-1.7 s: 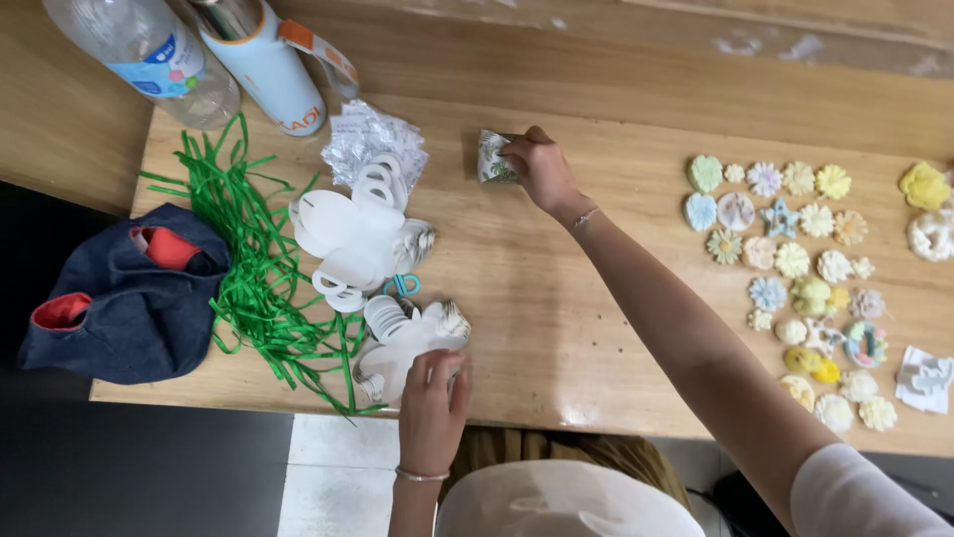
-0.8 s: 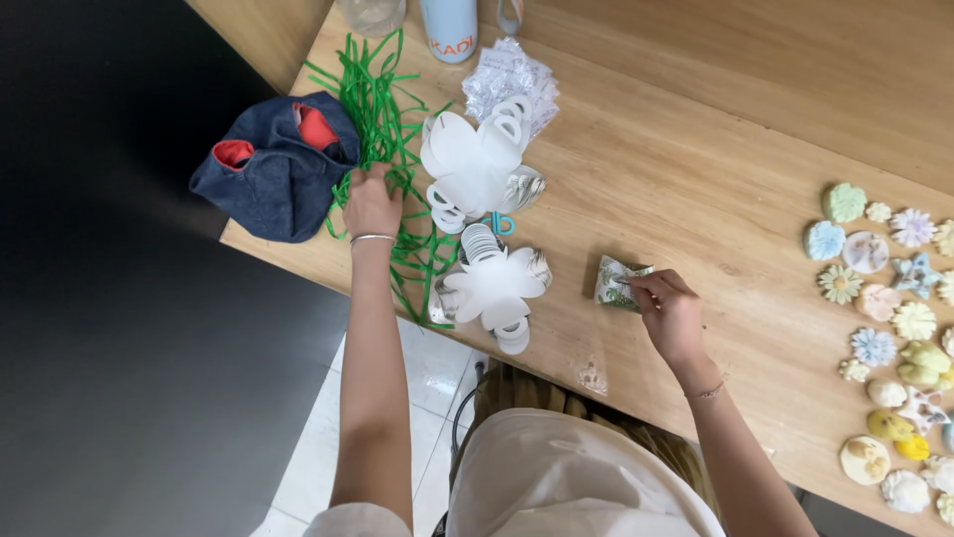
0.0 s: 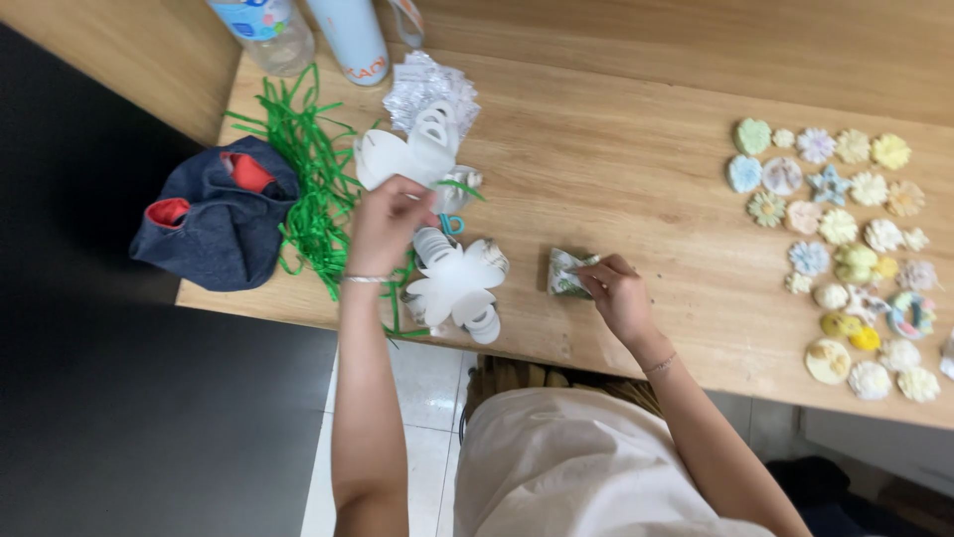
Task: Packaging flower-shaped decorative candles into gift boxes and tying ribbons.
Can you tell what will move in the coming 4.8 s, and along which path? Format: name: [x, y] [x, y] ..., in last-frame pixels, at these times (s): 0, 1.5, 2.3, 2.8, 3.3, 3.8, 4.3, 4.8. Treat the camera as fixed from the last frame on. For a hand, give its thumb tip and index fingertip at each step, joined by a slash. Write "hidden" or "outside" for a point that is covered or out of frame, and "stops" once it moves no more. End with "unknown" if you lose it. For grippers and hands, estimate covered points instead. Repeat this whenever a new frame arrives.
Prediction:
folded green and white gift box: [568, 273] [626, 286] [657, 317] stops
green ribbon: [455, 186] [594, 320] [583, 276] [616, 282] [619, 278] [624, 275] [622, 289] [612, 300]
left hand: [434, 198]/[427, 199] [575, 286]/[590, 271] [536, 260]/[534, 262] [597, 270]/[598, 253] [603, 269]/[598, 265] [617, 277]/[614, 270] [621, 289]/[615, 280] [608, 291]/[607, 280]
right hand: [585, 278]/[581, 271] [596, 295]/[593, 299] [632, 292]/[626, 286] [667, 294]/[642, 273] [639, 265]/[625, 266] [610, 297]/[605, 298] [624, 291]/[623, 283] [629, 308]/[619, 293]

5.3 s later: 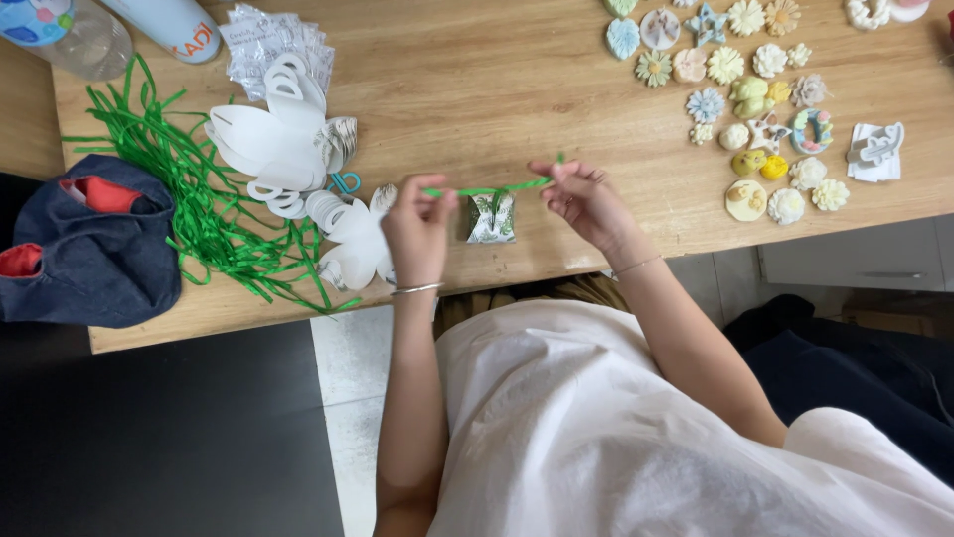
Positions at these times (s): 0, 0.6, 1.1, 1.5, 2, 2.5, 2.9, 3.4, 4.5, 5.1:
folded green and white gift box: [490, 218] [486, 221] [495, 197] [492, 196] [497, 207] stops
left hand: [456, 193]/[445, 183] [380, 225]/[370, 220] [400, 227]/[394, 220] [478, 205]/[478, 165] [478, 203]/[483, 195] [477, 204]/[477, 208] [476, 208]/[470, 206] [491, 200]/[485, 211] [492, 183]/[490, 172] [475, 184]/[472, 178]
right hand: [557, 169]/[554, 174] [601, 170]/[601, 176] [618, 160]/[617, 165] [514, 192]/[512, 166] [496, 201]/[496, 198] [494, 207]/[495, 203] [504, 206]/[505, 196] [525, 181]/[529, 192] [505, 193]/[499, 189] [506, 171]/[496, 170]

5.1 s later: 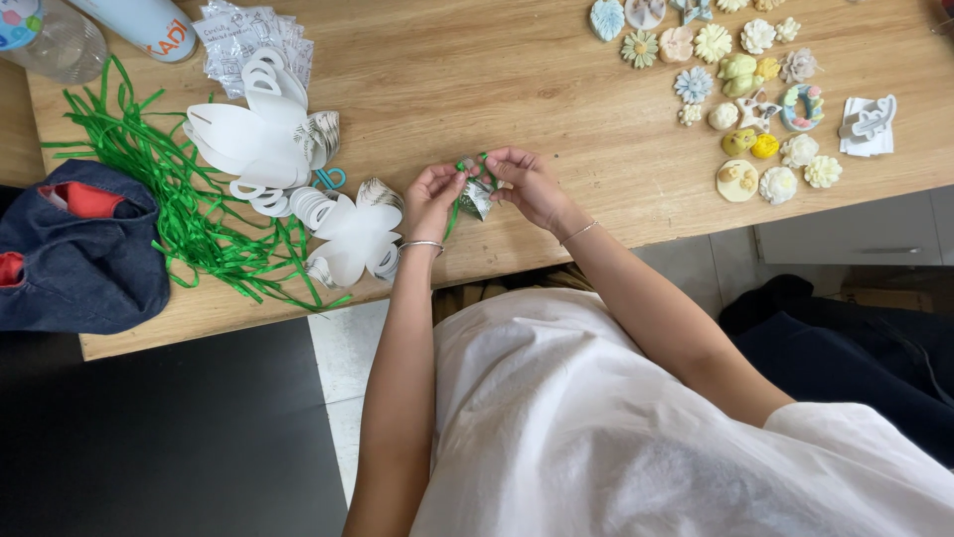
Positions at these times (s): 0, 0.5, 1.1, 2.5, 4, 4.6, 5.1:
folded green and white gift box: [477, 197] [477, 197] [477, 197] [477, 197] [477, 197] [477, 197] [471, 175]
green ribbon: [474, 173] [475, 172] [476, 174] [486, 186] [491, 185] [484, 185] [478, 165]
left hand: [463, 176]/[460, 169] [474, 179]/[465, 158] [473, 183]/[471, 175] [479, 188]/[477, 178] [501, 219]/[493, 222] [503, 226]/[496, 226] [500, 242]/[493, 237]
right hand: [493, 160]/[483, 160] [481, 175]/[474, 172] [481, 182]/[477, 163] [490, 161]/[487, 168] [489, 160]/[489, 133] [478, 160]/[472, 128] [483, 193]/[501, 183]

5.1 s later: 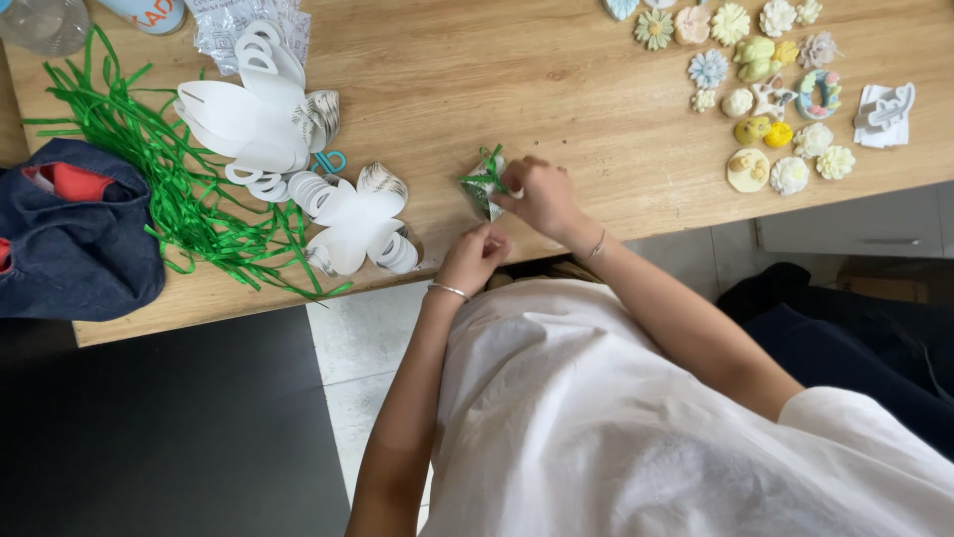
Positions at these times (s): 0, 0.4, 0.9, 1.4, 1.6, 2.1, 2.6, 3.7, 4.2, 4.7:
folded green and white gift box: [484, 185] [443, 74] outside outside outside outside stops
green ribbon: [489, 170] [440, 66] outside outside outside outside stops
unfolded white petal gift box: [356, 222] [356, 222] [356, 222] [356, 222] [356, 222] [355, 206] [376, 226] [508, 188] [483, 182] [475, 153]
left hand: [509, 246]/[502, 240] [484, 236]/[479, 233] [393, 204]/[396, 200] [366, 206]/[361, 200] [380, 223]/[358, 202] [391, 226]/[373, 216] [366, 221]/[357, 218] [379, 95]/[374, 79] outside [224, 8]/outside
right hand: [493, 198]/[511, 187] [466, 78]/[464, 67] outside outside outside [458, 117]/[451, 110] [500, 190]/[495, 186] [552, 189]/[553, 183] [532, 194]/[555, 158] [543, 196]/[567, 154]

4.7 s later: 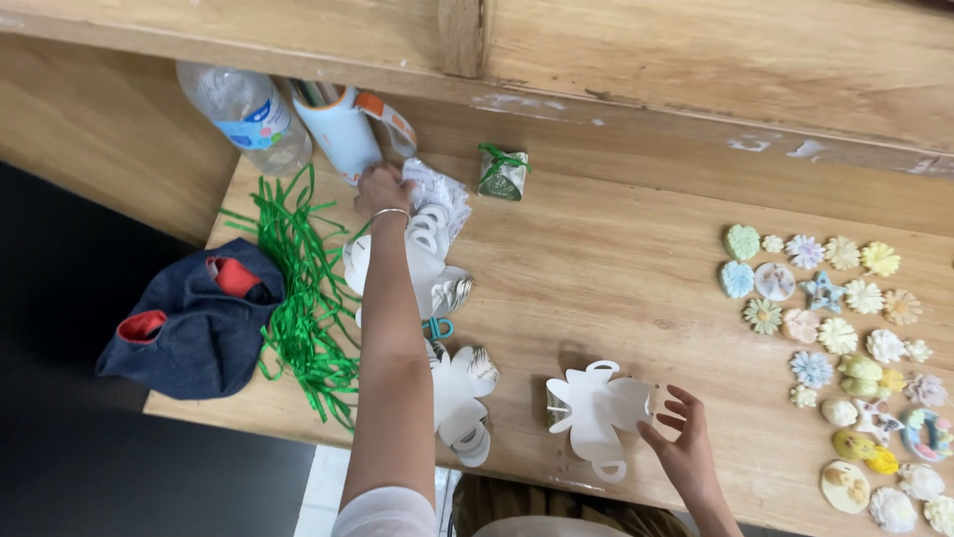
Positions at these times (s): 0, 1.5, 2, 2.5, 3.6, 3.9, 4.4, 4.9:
clear printed plastic bag: [385, 179] [610, 445] [588, 425] [598, 412] [635, 408] [640, 437] [618, 436] [573, 423]
pale green daisy candle: [762, 315] [762, 315] [762, 315] [762, 315] [762, 315] [762, 315] [762, 315] [774, 300]
left hand: [413, 184]/[396, 173] [605, 443]/[599, 398] [583, 432]/[575, 392] [591, 415]/[580, 378] [576, 398]/[579, 388] [650, 487]/[647, 391] [620, 464]/[624, 387] [585, 446]/[576, 375]
right hand: [639, 426]/[673, 390] [622, 436]/[641, 425] [631, 441]/[634, 425] [658, 426]/[658, 418] [712, 411]/[690, 402] [681, 426]/[668, 429] [774, 389]/[755, 379] [776, 302]/[793, 290]

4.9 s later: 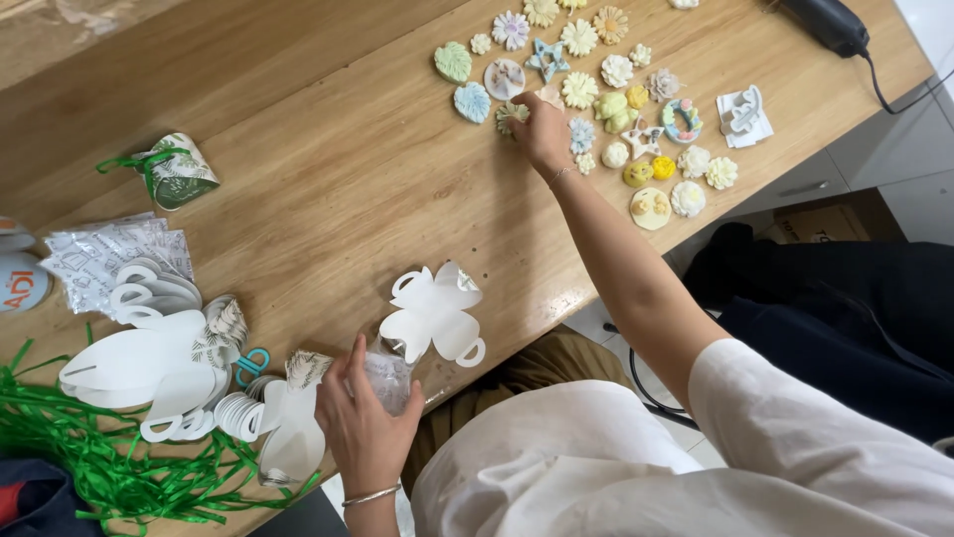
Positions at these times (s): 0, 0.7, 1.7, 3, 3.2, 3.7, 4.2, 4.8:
clear printed plastic bag: [386, 379] [389, 382] [388, 413] [373, 413] [375, 413] [375, 411] [374, 412] [368, 385]
pale green daisy candle: [511, 118] [483, 193] [443, 234] [408, 262] [403, 261] [410, 253] [409, 257] [411, 246]
left hand: [414, 385]/[358, 338] [414, 392]/[366, 341] [408, 420]/[358, 375] [396, 418]/[346, 379] [399, 417]/[348, 376] [400, 418]/[347, 377] [399, 419]/[348, 376] [394, 389]/[333, 349]
right hand: [510, 121]/[516, 100] [488, 173]/[484, 180] [460, 209]/[441, 198] [426, 293]/[397, 242] [420, 287]/[407, 254] [426, 277]/[421, 251] [421, 276]/[413, 266] [431, 267]/[427, 240]

